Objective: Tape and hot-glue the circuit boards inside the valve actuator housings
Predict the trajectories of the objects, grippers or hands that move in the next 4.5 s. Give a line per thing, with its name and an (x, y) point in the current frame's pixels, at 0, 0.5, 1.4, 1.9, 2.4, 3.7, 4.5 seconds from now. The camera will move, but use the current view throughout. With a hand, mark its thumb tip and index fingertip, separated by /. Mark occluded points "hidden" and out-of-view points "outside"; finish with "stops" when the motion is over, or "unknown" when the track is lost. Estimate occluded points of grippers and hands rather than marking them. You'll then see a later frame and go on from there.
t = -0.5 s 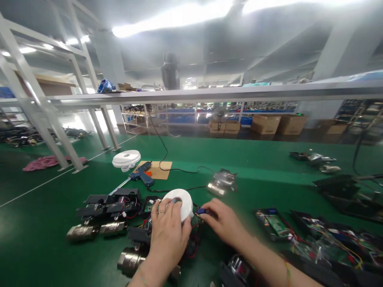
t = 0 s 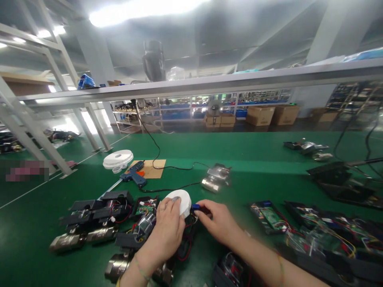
white foam tape roll: (178, 204) (180, 203) (180, 202) (162, 212) (160, 216) stops
black housing cover with circuit board: (189, 217) (189, 217) (189, 217) (189, 217) (194, 223) stops
blue cylindrical battery: (197, 207) (194, 206) (194, 204) (199, 200) (201, 219) (198, 236) hidden
left hand: (178, 214)/(181, 200) (185, 213)/(182, 198) (183, 211)/(184, 198) (172, 225)/(164, 205) (171, 228)/(166, 212) stops
right hand: (197, 211)/(193, 212) (195, 212)/(192, 211) (195, 209)/(195, 214) (197, 202)/(199, 209) (201, 219)/(197, 220) (199, 234)/(193, 234) (200, 235)/(196, 234)

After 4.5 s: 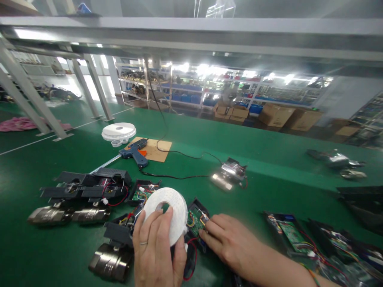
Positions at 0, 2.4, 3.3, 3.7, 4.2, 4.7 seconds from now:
white foam tape roll: (165, 214) hidden (53, 230) (54, 229) (36, 228) (123, 196)
black housing cover with circuit board: (199, 222) (187, 225) hidden hidden hidden hidden
black housing cover with circuit board: (144, 193) (144, 193) (123, 204) (124, 212) (130, 217) (135, 214)
blue cylindrical battery: hidden hidden hidden (136, 223) (143, 219) (154, 197)
metal valve with grey actuator body: (117, 246) (84, 256) (57, 266) stops
right hand: (208, 241)/(202, 238) (112, 267)/(119, 251) (138, 233)/(117, 231) (151, 216)/(140, 209) (149, 225)/(148, 219) (153, 205)/(156, 200)

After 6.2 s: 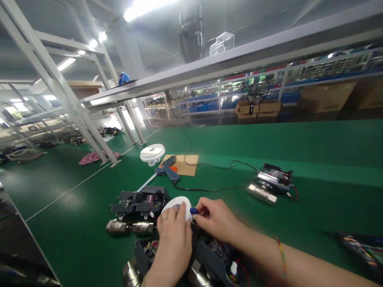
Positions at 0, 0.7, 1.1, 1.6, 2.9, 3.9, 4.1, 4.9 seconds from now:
white foam tape roll: (178, 211) (151, 212) (144, 219) (142, 217) (137, 215) (99, 211) (94, 212) (123, 198)
black housing cover with circuit board: (182, 227) (182, 227) (174, 217) (175, 218) (172, 220) (187, 230) stops
blue cylindrical battery: (194, 211) (196, 203) (190, 222) hidden hidden (194, 240) stops
left hand: (184, 219)/(185, 203) (155, 229)/(149, 204) (148, 237)/(144, 211) (147, 235)/(141, 211) (139, 230)/(134, 209) (114, 214)/(108, 203) (107, 214)/(101, 204) (130, 211)/(122, 194)
right hand: (196, 218)/(198, 217) (196, 207)/(196, 207) (194, 219)/(191, 224) (197, 227)/(195, 234) (184, 227)/(184, 233) (159, 187)/(156, 181) (167, 183)/(166, 182) (175, 212)/(172, 216)

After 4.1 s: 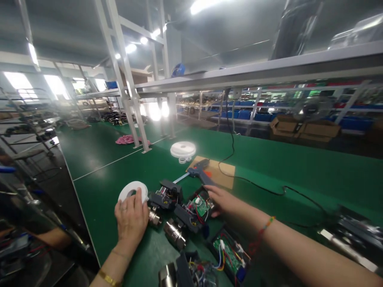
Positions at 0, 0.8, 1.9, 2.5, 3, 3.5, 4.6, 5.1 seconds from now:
white foam tape roll: (133, 196) (172, 196) (201, 188) (206, 189) (207, 190) (206, 189) (198, 194) (199, 193)
black housing cover with circuit board: (202, 205) (200, 205) (216, 205) hidden hidden hidden (209, 208) (208, 210)
blue cylindrical battery: (206, 231) hidden (222, 193) (217, 196) (215, 197) (214, 192) hidden hidden
left hand: (144, 203)/(139, 190) (175, 212)/(173, 192) (206, 194)/(206, 181) (209, 199)/(211, 184) (210, 201)/(213, 186) (211, 194)/(210, 181) (194, 200)/(199, 178) (195, 199)/(199, 177)
right hand: (206, 190)/(202, 187) (218, 229)/(214, 232) (219, 194)/(219, 198) (218, 200)/(218, 202) (220, 201)/(219, 206) (214, 193)/(215, 200) (218, 208)/(213, 211) (215, 221)/(208, 218)

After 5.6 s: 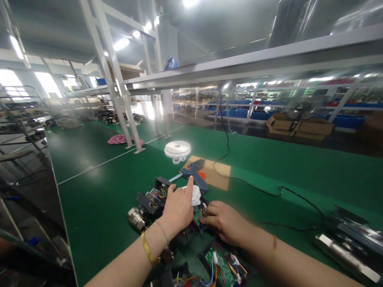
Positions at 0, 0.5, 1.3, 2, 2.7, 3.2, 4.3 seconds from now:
white foam tape roll: (191, 195) (133, 194) (135, 197) (121, 202) (115, 203) (116, 204) (139, 203)
black housing cover with circuit board: (162, 189) (162, 189) (165, 190) (156, 197) (158, 202) stops
blue cylindrical battery: hidden hidden hidden hidden (161, 211) hidden (165, 196)
left hand: (187, 203)/(191, 177) (142, 196)/(130, 179) (147, 201)/(144, 184) (128, 208)/(133, 191) (116, 212)/(123, 190) (119, 212)/(122, 192) (154, 215)/(149, 191)
right hand: (211, 225)/(199, 224) (207, 222)/(200, 224) (169, 186)/(167, 176) (161, 200)/(165, 202) (169, 209)/(173, 212) unknown

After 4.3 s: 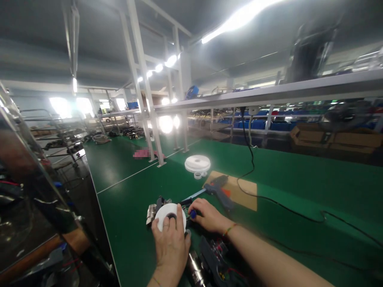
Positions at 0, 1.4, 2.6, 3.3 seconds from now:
white foam tape roll: (171, 219) (171, 205) (177, 204) (179, 204)
left hand: (185, 233)/(180, 208) (177, 210)/(172, 191) (178, 218)/(180, 194) (184, 215)/(184, 195)
right hand: (192, 220)/(190, 216) (191, 224)/(192, 225) (194, 217)/(193, 217) (195, 216)/(192, 218)

